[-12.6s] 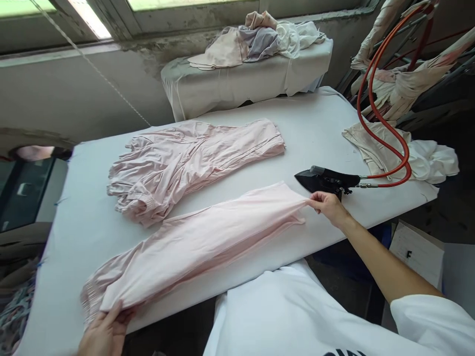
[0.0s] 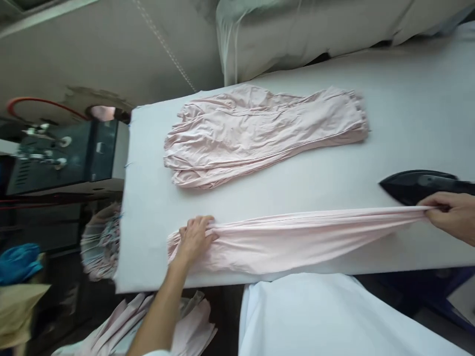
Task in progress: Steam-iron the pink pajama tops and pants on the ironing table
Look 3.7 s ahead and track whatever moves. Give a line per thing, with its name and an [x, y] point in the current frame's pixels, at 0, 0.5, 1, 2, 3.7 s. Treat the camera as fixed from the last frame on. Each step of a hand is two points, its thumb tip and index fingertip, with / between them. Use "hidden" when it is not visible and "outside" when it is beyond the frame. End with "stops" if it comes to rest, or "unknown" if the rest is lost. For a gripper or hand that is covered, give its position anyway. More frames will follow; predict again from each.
black steam iron with red hoses: [423, 187] [423, 187] [423, 187] [377, 207] [284, 228]
pink pajama pants: [286, 242] [211, 182] [259, 229] [264, 242] [261, 239]
right hand: [416, 210]/[408, 208] [397, 133]/[384, 135] [429, 210]/[421, 200] [359, 200]/[385, 209] [269, 235]/[290, 239]

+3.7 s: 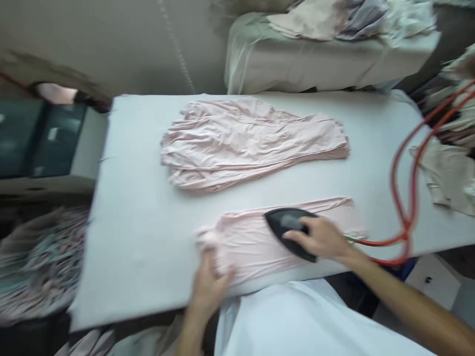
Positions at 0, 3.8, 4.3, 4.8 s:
black steam iron with red hoses: [294, 229] [390, 196] stops
pink pajama pants: hidden [259, 228] [278, 214] [276, 217]
right hand: [286, 234]/[301, 238] [376, 230]/[374, 219] [391, 242]/[386, 240] [386, 214]/[378, 213]

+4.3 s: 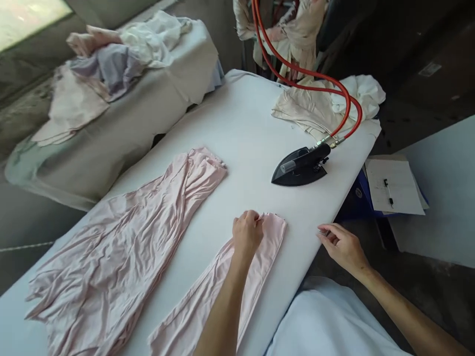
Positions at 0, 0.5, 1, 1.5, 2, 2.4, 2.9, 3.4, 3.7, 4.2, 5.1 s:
black steam iron with red hoses: [300, 167] [300, 167] [300, 167] [300, 167] [300, 167] [300, 167] [300, 167] [300, 167] [300, 167] [296, 170] outside
pink pajama pants: [204, 311] [201, 322] [196, 315] [199, 308] [225, 306] [203, 307] [231, 300] [215, 310] [239, 306] [216, 314] [236, 308]
left hand: [259, 222]/[260, 222] [272, 239]/[270, 237] [269, 232]/[265, 230] [259, 220]/[260, 225] [242, 222]/[235, 227] [270, 222]/[266, 226] [260, 224]/[257, 214] [269, 218]/[268, 217] [257, 202]/[256, 204] [246, 266]/[238, 255] outside
right hand: [318, 233]/[318, 229] [293, 212]/[291, 212] [286, 217]/[284, 212] [278, 218]/[276, 217] [282, 226]/[285, 230] [301, 249]/[315, 253] [296, 221]/[289, 214] [290, 222]/[287, 212] [282, 221]/[290, 224] [291, 175]/[299, 166] outside

